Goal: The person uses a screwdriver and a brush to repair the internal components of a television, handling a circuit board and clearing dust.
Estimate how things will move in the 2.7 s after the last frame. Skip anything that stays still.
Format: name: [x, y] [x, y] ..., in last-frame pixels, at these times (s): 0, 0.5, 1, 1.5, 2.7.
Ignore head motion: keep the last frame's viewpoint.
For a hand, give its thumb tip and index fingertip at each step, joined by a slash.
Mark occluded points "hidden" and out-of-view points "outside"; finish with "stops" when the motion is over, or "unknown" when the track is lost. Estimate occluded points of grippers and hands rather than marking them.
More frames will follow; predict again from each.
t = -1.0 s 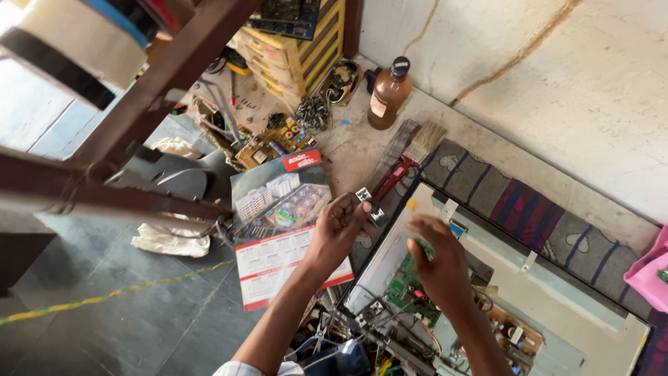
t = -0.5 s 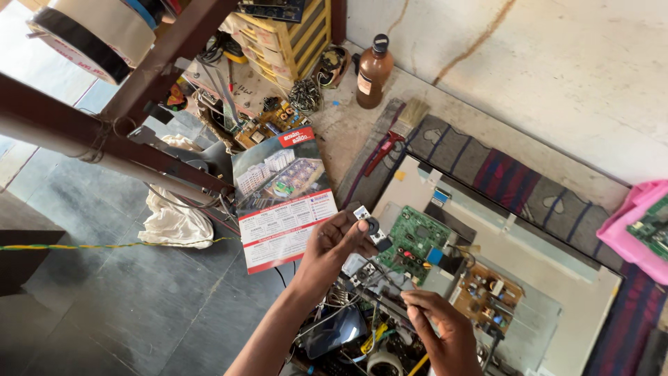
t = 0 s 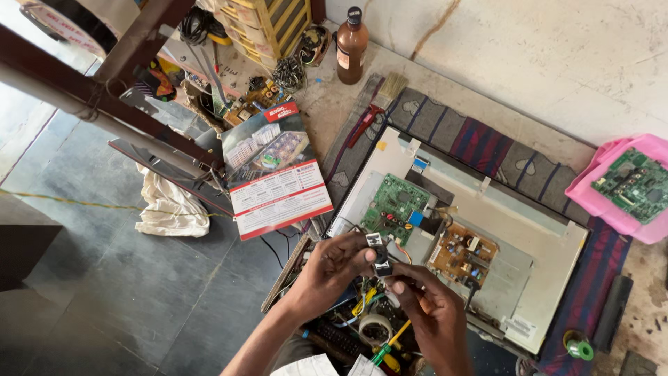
small black-and-white button circuit board: [379, 255] [330, 285] [269, 298] [295, 295] [237, 223]
left hand: [373, 254]/[375, 262] [323, 282]/[320, 297] [290, 299]/[279, 306] [303, 299]/[301, 289] [252, 207]/[257, 209]
right hand: [399, 283]/[394, 268] [414, 332]/[408, 313] [426, 356]/[418, 344] outside/[404, 374] [377, 325]/[382, 300]

